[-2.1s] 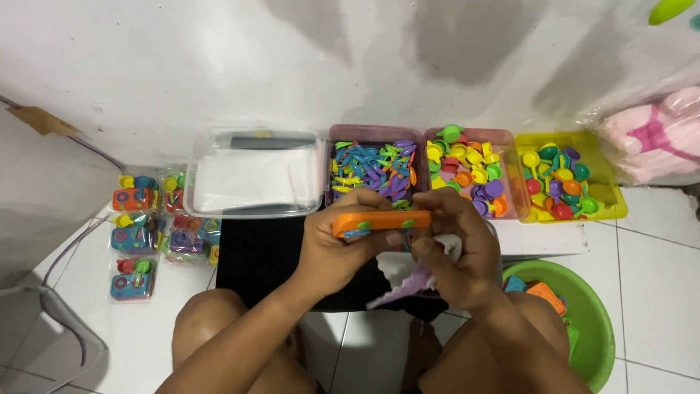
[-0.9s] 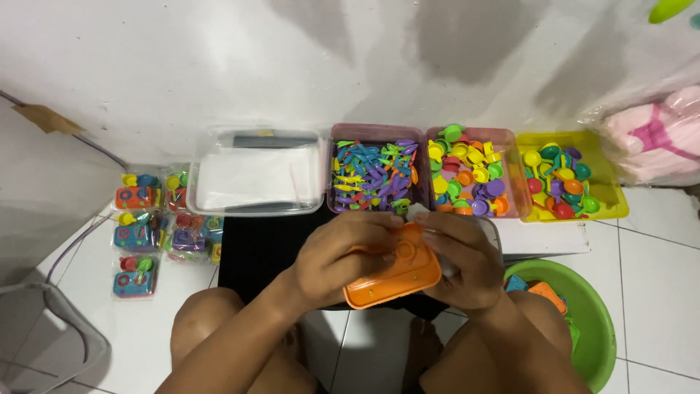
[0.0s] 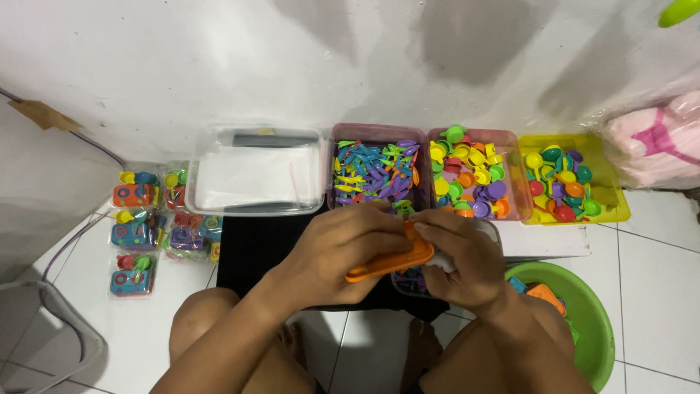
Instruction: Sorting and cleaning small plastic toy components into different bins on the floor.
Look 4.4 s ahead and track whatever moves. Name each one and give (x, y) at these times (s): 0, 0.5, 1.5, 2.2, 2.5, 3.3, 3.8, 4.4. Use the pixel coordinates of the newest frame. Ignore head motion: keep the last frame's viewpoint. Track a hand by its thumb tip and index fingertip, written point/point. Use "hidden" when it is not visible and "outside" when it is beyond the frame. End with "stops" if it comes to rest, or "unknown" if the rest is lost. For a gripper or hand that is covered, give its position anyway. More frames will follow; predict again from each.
orange toy stove: (390, 256) (395, 249) (395, 236) (351, 181) (371, 200) (360, 199) (369, 216) (378, 205)
purple cleaning cloth: (441, 258) (443, 253) (440, 243) (425, 221) (403, 173) (416, 214) (394, 182) (393, 175)
left hand: (394, 250)/(408, 238) (389, 247)/(395, 246) (384, 227)/(369, 228) (350, 182)/(341, 166) (375, 201)/(373, 177) (354, 181)/(358, 170) (378, 212)/(380, 192) (382, 225)/(383, 183)
right hand: (416, 247)/(418, 224) (417, 237)/(421, 227) (440, 238)/(415, 233) (446, 182)/(448, 169) (393, 209)/(384, 176) (446, 191)/(422, 197) (386, 222)/(384, 205) (389, 211)/(393, 196)

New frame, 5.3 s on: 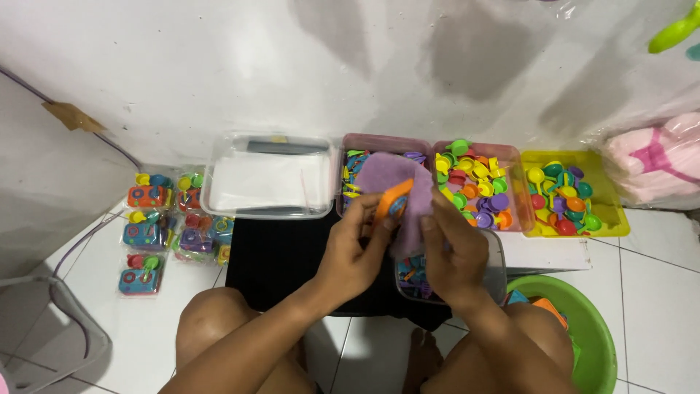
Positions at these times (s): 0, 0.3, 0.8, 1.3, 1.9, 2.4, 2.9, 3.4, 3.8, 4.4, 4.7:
orange toy stove: (393, 204) (382, 231) (382, 195) (380, 209) (399, 222) (408, 224) (411, 225) (371, 212) (379, 203) (382, 200) (355, 260)
purple cleaning cloth: (400, 192) (403, 204) (389, 233) (402, 238) (415, 218) (431, 209) (435, 204) (419, 200) (399, 221) (433, 215) (514, 200)
left hand: (392, 224)/(394, 198) (391, 237)/(402, 214) (382, 203)/(376, 183) (389, 212)/(386, 198) (409, 234)/(417, 222) (410, 254)/(424, 244) (399, 234)/(404, 236) (361, 203)/(369, 204) (354, 199)/(361, 196) (354, 194)/(357, 192) (352, 246)/(348, 242)
right hand: (430, 223)/(431, 196) (406, 229)/(398, 222) (403, 230)/(410, 213) (406, 227)/(420, 224) (424, 219)/(428, 221) (429, 219)/(429, 223) (432, 210)/(426, 206) (384, 227)/(374, 231) (403, 221)/(402, 216) (464, 196)/(457, 200) (572, 178)/(551, 165)

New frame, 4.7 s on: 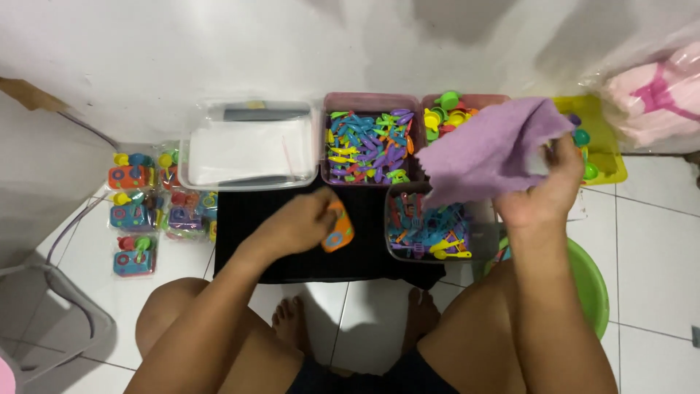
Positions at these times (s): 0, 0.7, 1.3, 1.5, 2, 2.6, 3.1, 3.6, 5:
orange toy stove: (337, 228) (342, 245) (333, 224) stops
purple cleaning cloth: (492, 150) (623, 151) outside outside outside (572, 123) (453, 104) (429, 102) (403, 124)
red toy frying pan: hidden hidden hidden hidden hidden (546, 92) (424, 94) (356, 90) (383, 116)
left hand: (332, 214)/(330, 211) (358, 225)/(336, 230) (553, 146)/(550, 144) (538, 148)/(537, 147) (569, 135)/(560, 124) (532, 113)/(549, 76) (428, 116)/(433, 72) (342, 94)/(355, 64) (383, 132)/(380, 127)
right hand: (552, 119)/(529, 107) outside/(691, 152) outside outside outside (556, 159)/(567, 132) (455, 97)/(453, 77) (459, 70)/(462, 90) (408, 125)/(412, 104)

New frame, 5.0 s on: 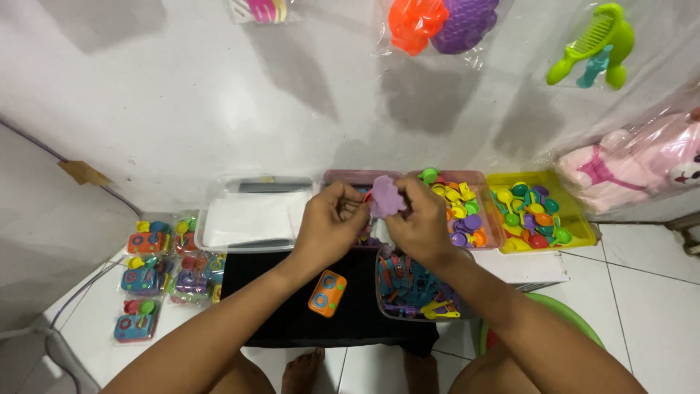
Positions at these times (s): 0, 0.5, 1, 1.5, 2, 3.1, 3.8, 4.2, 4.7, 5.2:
purple cleaning cloth: (384, 204) (376, 208) (368, 227) (380, 236) (367, 230) (370, 241) (512, 206) (511, 212) (499, 194) (520, 188)
red toy frying pan: (367, 197) (361, 202) (369, 209) (377, 218) (357, 195) (358, 218) (306, 269) (310, 280) hidden hidden
left hand: (368, 210)/(365, 205) (363, 210)/(368, 204) (361, 210)/(353, 204) (378, 213)/(383, 200) (354, 198)/(350, 192) (349, 221)/(353, 206) (302, 268)/(309, 260) (318, 272)/(316, 259) (450, 237)/(457, 211) (421, 227)/(427, 217)
right hand: (389, 204)/(390, 188) (379, 216)/(375, 199) (390, 233)/(369, 197) (380, 215)/(371, 202) (365, 219)/(367, 203) (378, 231)/(369, 230) (519, 185)/(506, 187) (506, 187)/(495, 186) (476, 173)/(468, 168) (474, 174)/(469, 166)

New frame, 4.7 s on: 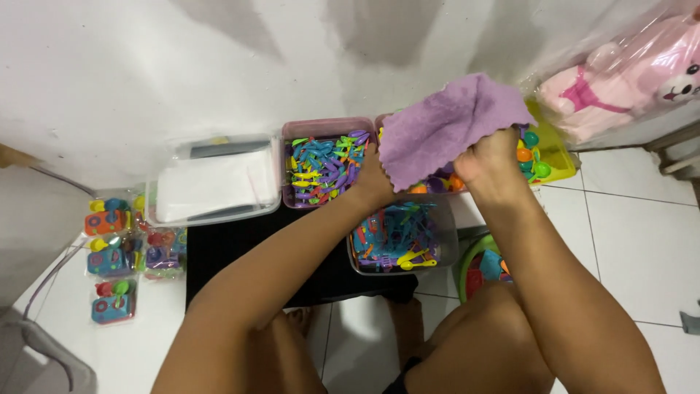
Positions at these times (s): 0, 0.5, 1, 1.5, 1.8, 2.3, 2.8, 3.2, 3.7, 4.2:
purple cleaning cloth: (451, 127) (475, 117) (496, 103) (331, 140) (343, 187) (357, 153) (346, 185) (354, 169) (347, 136) (348, 155)
yellow toy pot: hidden (383, 136) (376, 126) (338, 133) (327, 140) (317, 154) (321, 171) (329, 166) (313, 140) (323, 151)
left hand: (418, 181)/(424, 151) (391, 173)/(397, 162) (364, 124)/(372, 113) (341, 146)/(331, 111) (317, 168)/(328, 148) (318, 167)/(316, 127) (319, 172)/(329, 147) (326, 171)/(336, 149) (332, 156)/(304, 161) (328, 170)/(315, 133)
right hand: (423, 103)/(414, 99) (423, 105)/(415, 96) (430, 121)/(425, 112) (344, 156)/(344, 151) (342, 157)/(337, 163) (347, 157)/(329, 115) (338, 157)/(341, 150) (357, 151)/(345, 147) (357, 143)/(350, 121) (345, 148)/(343, 126)

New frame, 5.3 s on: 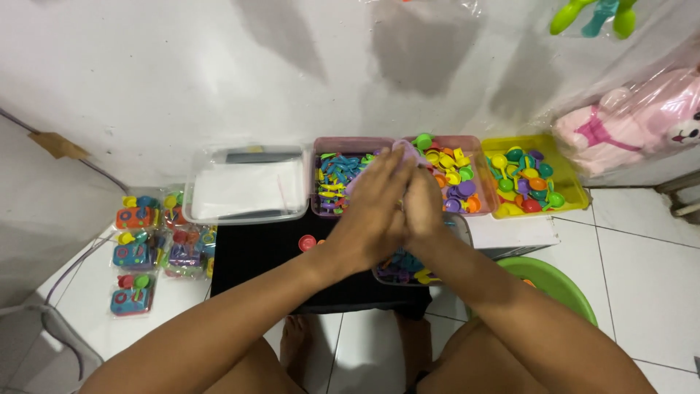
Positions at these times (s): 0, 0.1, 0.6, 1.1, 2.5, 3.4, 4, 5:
purple cleaning cloth: (392, 159) (381, 164) (360, 169) (373, 176) (507, 150) (515, 141) (518, 146) (487, 151)
yellow toy pot: hidden hidden hidden (359, 167) (291, 246) (289, 254) (288, 259) hidden
left hand: (396, 209)/(415, 154) (393, 204)/(414, 155) (342, 162)/(355, 152) (357, 181)/(359, 155) (289, 259)/(278, 252) (414, 194)/(420, 190) (359, 198)/(356, 188) (362, 204)/(362, 187)
right hand: (409, 159)/(392, 150) (411, 165)/(390, 160) (355, 199)/(350, 179) (371, 183)/(375, 158) (550, 144)/(530, 125) (540, 134)/(526, 118) (536, 145)/(523, 133) (494, 147)/(484, 140)

